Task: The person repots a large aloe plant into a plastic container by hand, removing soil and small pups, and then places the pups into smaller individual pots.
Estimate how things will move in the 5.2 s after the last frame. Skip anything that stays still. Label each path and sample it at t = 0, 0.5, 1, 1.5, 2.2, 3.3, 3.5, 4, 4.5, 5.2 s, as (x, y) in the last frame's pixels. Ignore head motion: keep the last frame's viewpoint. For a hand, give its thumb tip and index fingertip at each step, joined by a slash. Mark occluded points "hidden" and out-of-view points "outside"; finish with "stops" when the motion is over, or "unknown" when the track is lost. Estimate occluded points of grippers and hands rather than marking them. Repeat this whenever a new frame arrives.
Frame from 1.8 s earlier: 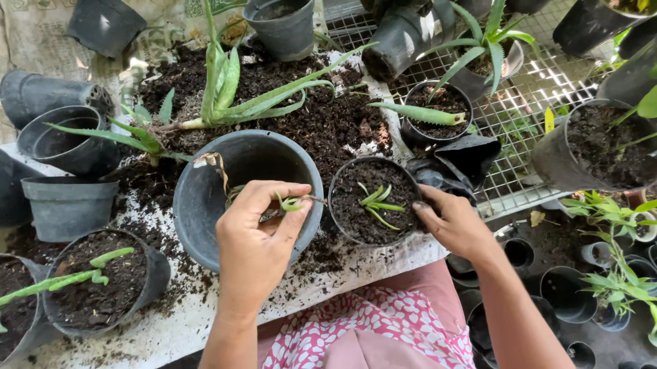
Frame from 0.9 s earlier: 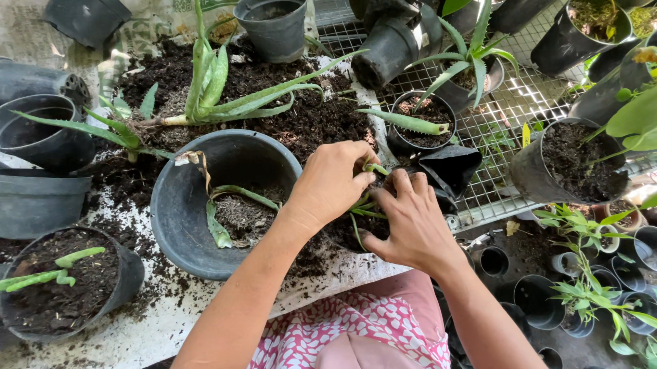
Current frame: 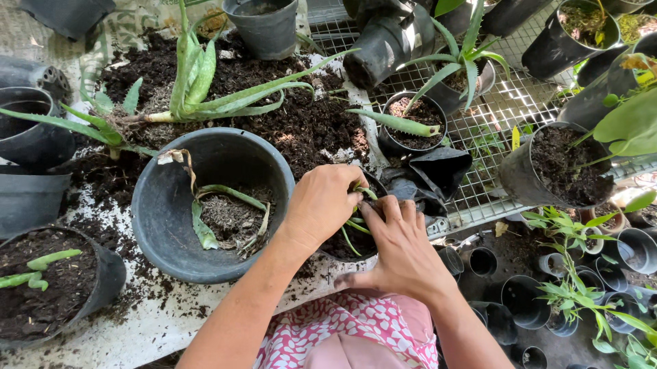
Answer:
small green aloe pup: (365, 193) (367, 197) (362, 207) (358, 210) (360, 207) (363, 200) stops
left hand: (359, 196)/(357, 191) (361, 193)/(361, 191) (352, 199)/(364, 191) (348, 203)/(350, 193) (351, 203)/(353, 180) (338, 224)/(348, 191) (340, 226)/(350, 195) (322, 227)/(326, 187) (283, 232)/(281, 196) (268, 227)/(266, 195)
right hand: (342, 283)/(361, 210) (353, 266)/(365, 212) (368, 267)/(369, 212) (368, 210)/(367, 201) (392, 201)/(368, 195) (406, 221)/(375, 201) (401, 218)/(368, 204) (394, 222)/(392, 215) (351, 84)/(343, 87) (362, 88)/(364, 90)

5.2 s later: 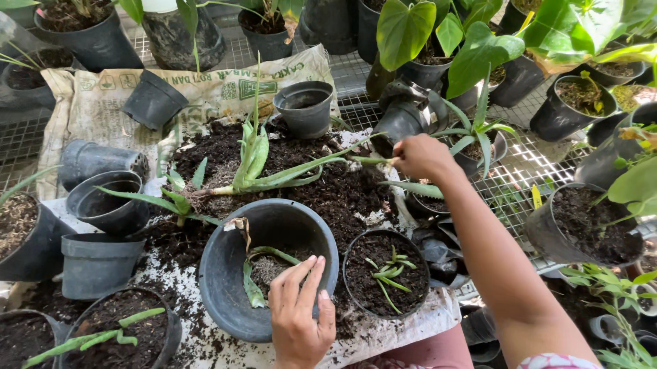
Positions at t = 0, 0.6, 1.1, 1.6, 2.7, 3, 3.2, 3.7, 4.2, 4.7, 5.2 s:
small green aloe pup: (400, 261) (400, 261) (400, 261) (400, 261) (580, 255) (540, 240) stops
small black pot with aloe pups: (386, 274) (386, 274) (386, 274) (386, 274) (555, 256) (520, 242) stops
thin curved aloe stem: (372, 160) (340, 209) (291, 249) (301, 249) stops
wilted aloe leaf with dried tip: (239, 227) (239, 227) (239, 227) (278, 235) (272, 241) stops
handful of dark soil: hidden hidden hidden hidden hidden hidden hidden hidden hidden (344, 198) (297, 215)
left hand: (323, 289)/(321, 260) (223, 309)/(223, 279) (230, 294)/(224, 269) (281, 265)/(283, 246) (266, 269)/(270, 254) (263, 269)/(267, 255) (264, 268)/(269, 256) (261, 276)/(261, 265) (258, 279)/(257, 265) (236, 289)/(223, 273) (245, 308)/(190, 291)
right hand: (392, 162)/(393, 163) (385, 213)/(384, 212) (306, 259)/(311, 255) (446, 268)/(440, 246) (590, 295)/(592, 269) (548, 272)/(549, 262) (556, 266)/(578, 260) (355, 207)/(367, 170) (321, 227)/(349, 179) (345, 212)/(352, 186) (286, 245)/(278, 214)

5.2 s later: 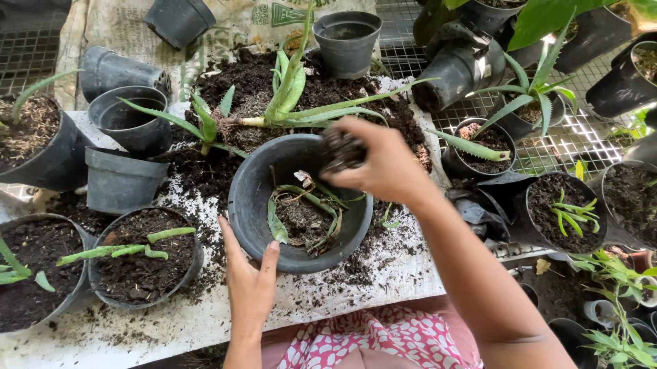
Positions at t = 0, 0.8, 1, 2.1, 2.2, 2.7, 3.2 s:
large grey plastic pot: (300, 203) (251, 198) (260, 215) (276, 240) (275, 239) (271, 240) (264, 242)
thin curved aloe stem: (331, 195) (308, 188) (309, 206) (317, 233) (316, 232) (319, 236) (312, 235)
wilted aloe leaf with dried tip: (304, 178) (223, 195) (232, 209) (248, 226) stops
handful of dark soil: (343, 150) (263, 205) (270, 218) (278, 241) (279, 239) (280, 239) (275, 241)
left hand: (276, 239)/(219, 217) (219, 260)/(190, 226) (227, 269)/(196, 231) (240, 279)/(204, 240) (239, 280)/(205, 241) (237, 280)/(204, 240) (232, 283)/(201, 242)
right hand: (328, 180)/(322, 146) (422, 201)/(420, 186) (376, 245)/(373, 231) (421, 166)/(416, 146) (416, 163)/(415, 142) (406, 183)/(394, 157) (409, 184)/(404, 164)

